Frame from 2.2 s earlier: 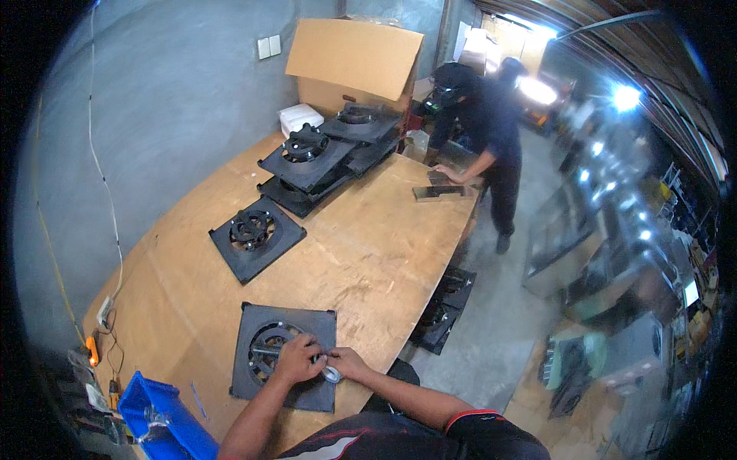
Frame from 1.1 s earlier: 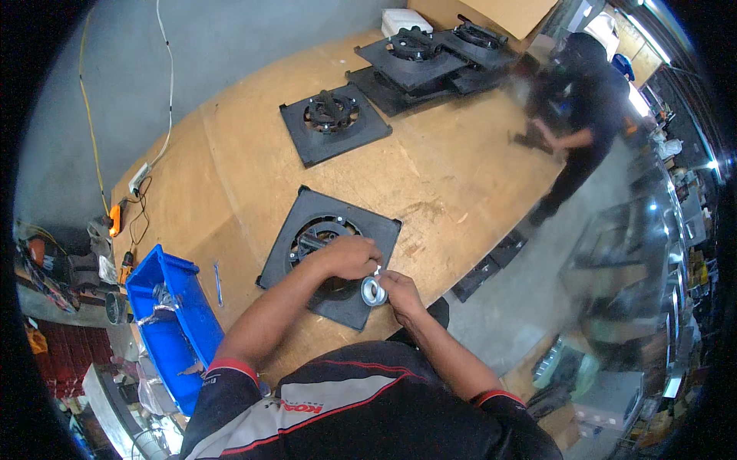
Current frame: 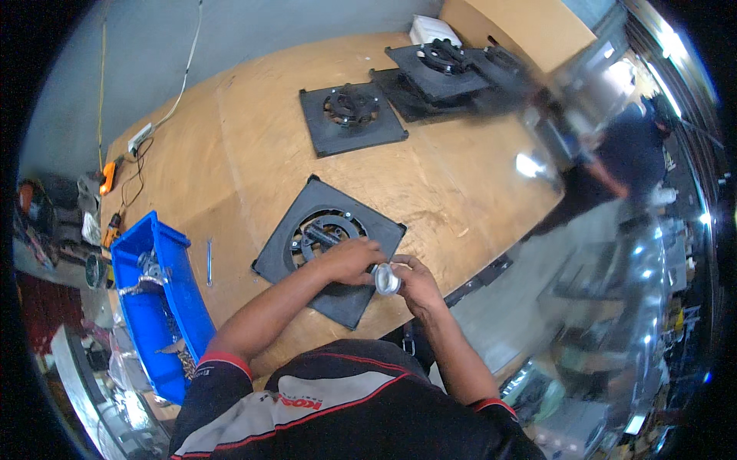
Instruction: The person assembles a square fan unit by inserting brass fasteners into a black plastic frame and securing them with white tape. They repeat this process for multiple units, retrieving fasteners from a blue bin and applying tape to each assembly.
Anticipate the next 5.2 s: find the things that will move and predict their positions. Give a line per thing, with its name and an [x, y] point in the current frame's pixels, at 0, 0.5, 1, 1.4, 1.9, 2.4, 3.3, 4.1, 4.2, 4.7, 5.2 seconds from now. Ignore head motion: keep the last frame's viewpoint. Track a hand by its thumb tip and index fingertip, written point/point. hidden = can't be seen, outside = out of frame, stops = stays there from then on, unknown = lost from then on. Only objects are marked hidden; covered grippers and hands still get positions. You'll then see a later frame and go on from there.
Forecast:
white tape roll: [388, 278] [397, 259] [401, 245] [395, 251] [396, 255] [386, 265] [421, 256] [425, 261] stops
left hand: [370, 281]/[381, 263] [382, 276]/[385, 258] [383, 272]/[381, 247] [382, 274]/[381, 258] [377, 276]/[379, 263] [371, 276]/[369, 265] [374, 274]/[376, 261] [359, 236]/[354, 231] stops
right hand: [392, 264]/[390, 260] [409, 251]/[409, 241] [393, 257]/[407, 233] [388, 268]/[395, 241] [382, 273]/[382, 263] [367, 285]/[371, 279] [412, 268]/[412, 258] [377, 261]/[369, 272] [382, 264]/[380, 269] [372, 266]/[367, 278] [372, 266]/[369, 272]

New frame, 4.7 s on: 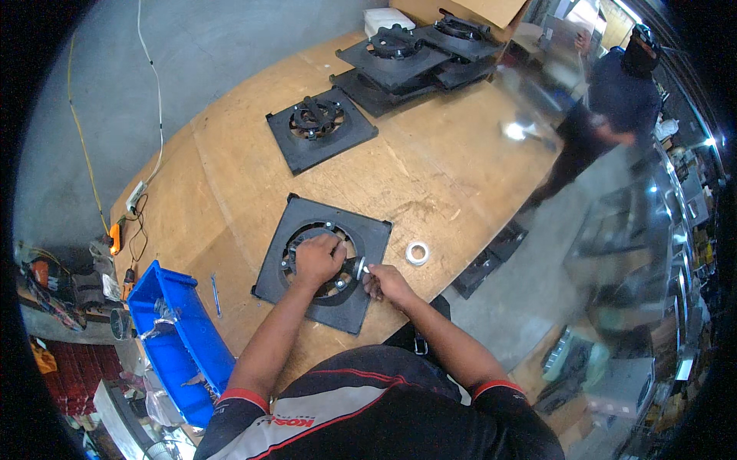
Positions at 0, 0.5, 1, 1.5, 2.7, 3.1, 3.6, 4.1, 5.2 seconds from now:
black square fan frame: [322, 262] [337, 260] [465, 268] [532, 258] outside [548, 288] [585, 272] [580, 199] [548, 213]
left hand: [343, 244]/[337, 244] [343, 244]/[337, 244] [340, 244]/[333, 245] [338, 242]/[333, 243] outside [546, 424]/[597, 406] [536, 165]/[541, 154] [531, 182]/[534, 169] [528, 184]/[530, 171]
right hand: [367, 269]/[365, 282] [366, 269]/[367, 275] [361, 272]/[367, 270] [360, 274]/[363, 267] [351, 254]/[343, 238] [532, 300]/[541, 275] [543, 310]/[545, 301] [500, 242]/[498, 240] [458, 221]/[459, 220]

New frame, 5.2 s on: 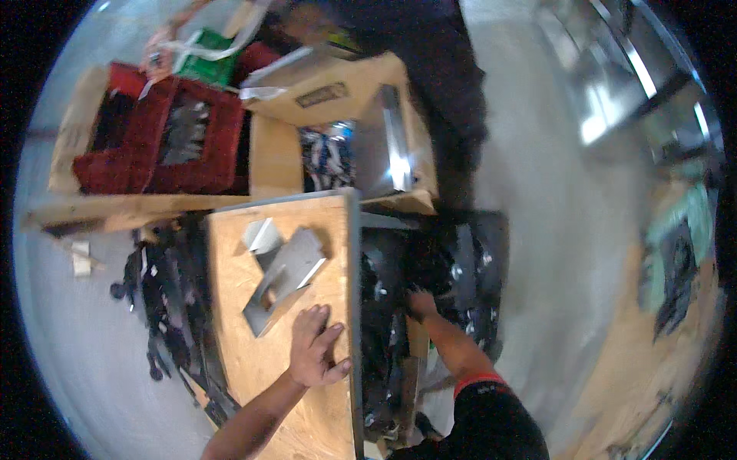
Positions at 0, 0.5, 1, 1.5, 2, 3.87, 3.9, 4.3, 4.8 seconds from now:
black square fan frame: [456, 308] [414, 396] hidden hidden hidden hidden hidden hidden hidden
black square fan frame: [225, 407] [225, 407] [225, 407] [225, 407] [224, 411] outside stops
left hand: [351, 361]/[340, 326] [365, 345]/[357, 308] outside/[415, 446] outside [231, 427]/[223, 419] outside outside outside outside
right hand: [405, 302]/[407, 293] [516, 359]/[521, 358] [545, 359]/[546, 361] [370, 438]/[367, 428] outside/[324, 459] outside outside outside outside

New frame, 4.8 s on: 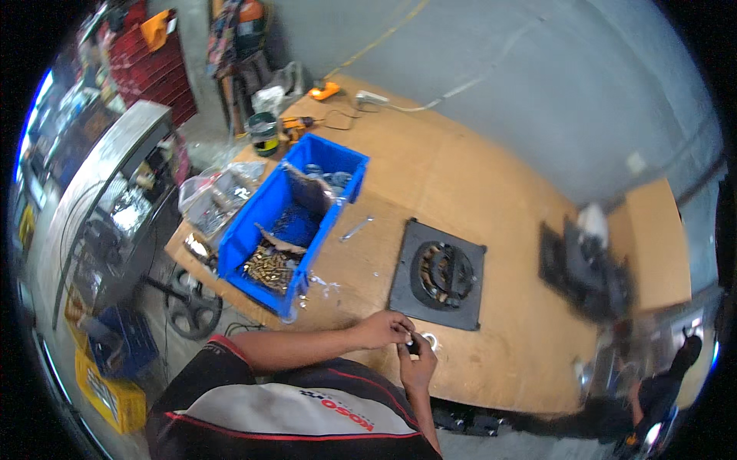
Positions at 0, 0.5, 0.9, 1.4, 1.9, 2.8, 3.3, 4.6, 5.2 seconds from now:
brass fastener: [409, 340] [394, 348] [404, 352] [399, 355] [378, 309] [370, 277] [367, 283] [384, 260] [401, 325]
small metal spring: hidden hidden hidden hidden [337, 244] [361, 279] hidden [378, 260] hidden
left hand: [408, 342]/[411, 331] [299, 212]/[299, 205] [298, 220]/[298, 222] [306, 228]/[305, 222] [327, 246]/[329, 243] [353, 282]/[351, 277] [300, 222]/[305, 221] [375, 263]/[378, 259] [370, 202]/[368, 198]
right hand: [400, 343]/[410, 334] [386, 348]/[391, 344] [399, 353]/[407, 349] [393, 357]/[400, 353] [376, 308]/[374, 304] [368, 281]/[375, 276] [352, 284]/[353, 284] [382, 261]/[388, 251] [393, 328]/[400, 321]

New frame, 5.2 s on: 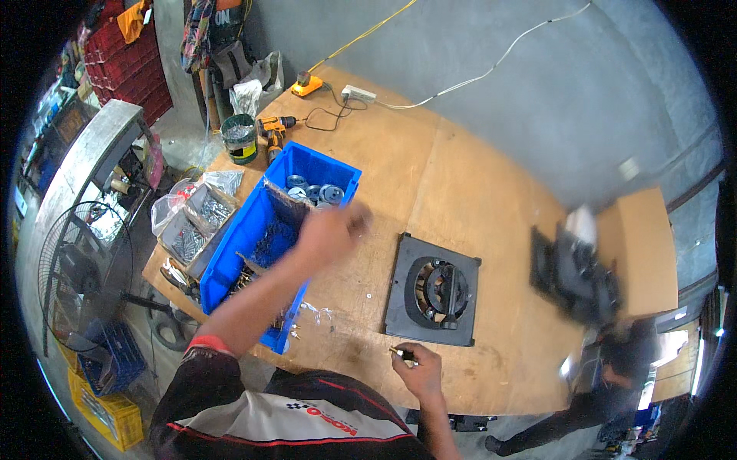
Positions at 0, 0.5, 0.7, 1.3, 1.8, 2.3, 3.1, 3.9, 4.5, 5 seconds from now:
black square fan frame: [434, 290] [434, 290] [434, 290] [434, 290] [434, 291] [443, 304] stops
brass fastener: [400, 352] [408, 378] [402, 381] [419, 376] [427, 379] [451, 327] stops
round silver metal disc: hidden hidden hidden [435, 314] [438, 314] [455, 324] stops
left hand: [364, 227]/[360, 220] [321, 197]/[317, 194] [311, 177]/[307, 171] [431, 309]/[432, 302] [433, 314]/[444, 312] [459, 324]/[463, 321] [460, 321]/[462, 317] [457, 320]/[461, 317] [444, 330]/[462, 319] [445, 332]/[461, 322]
right hand: [392, 356]/[398, 348] [403, 381]/[408, 376] [398, 382]/[402, 377] [416, 380]/[419, 374] [424, 381]/[427, 376] [449, 331]/[452, 327] [451, 328]/[452, 326] [451, 332]/[454, 327] [456, 326]/[444, 329] [454, 331]/[450, 330]

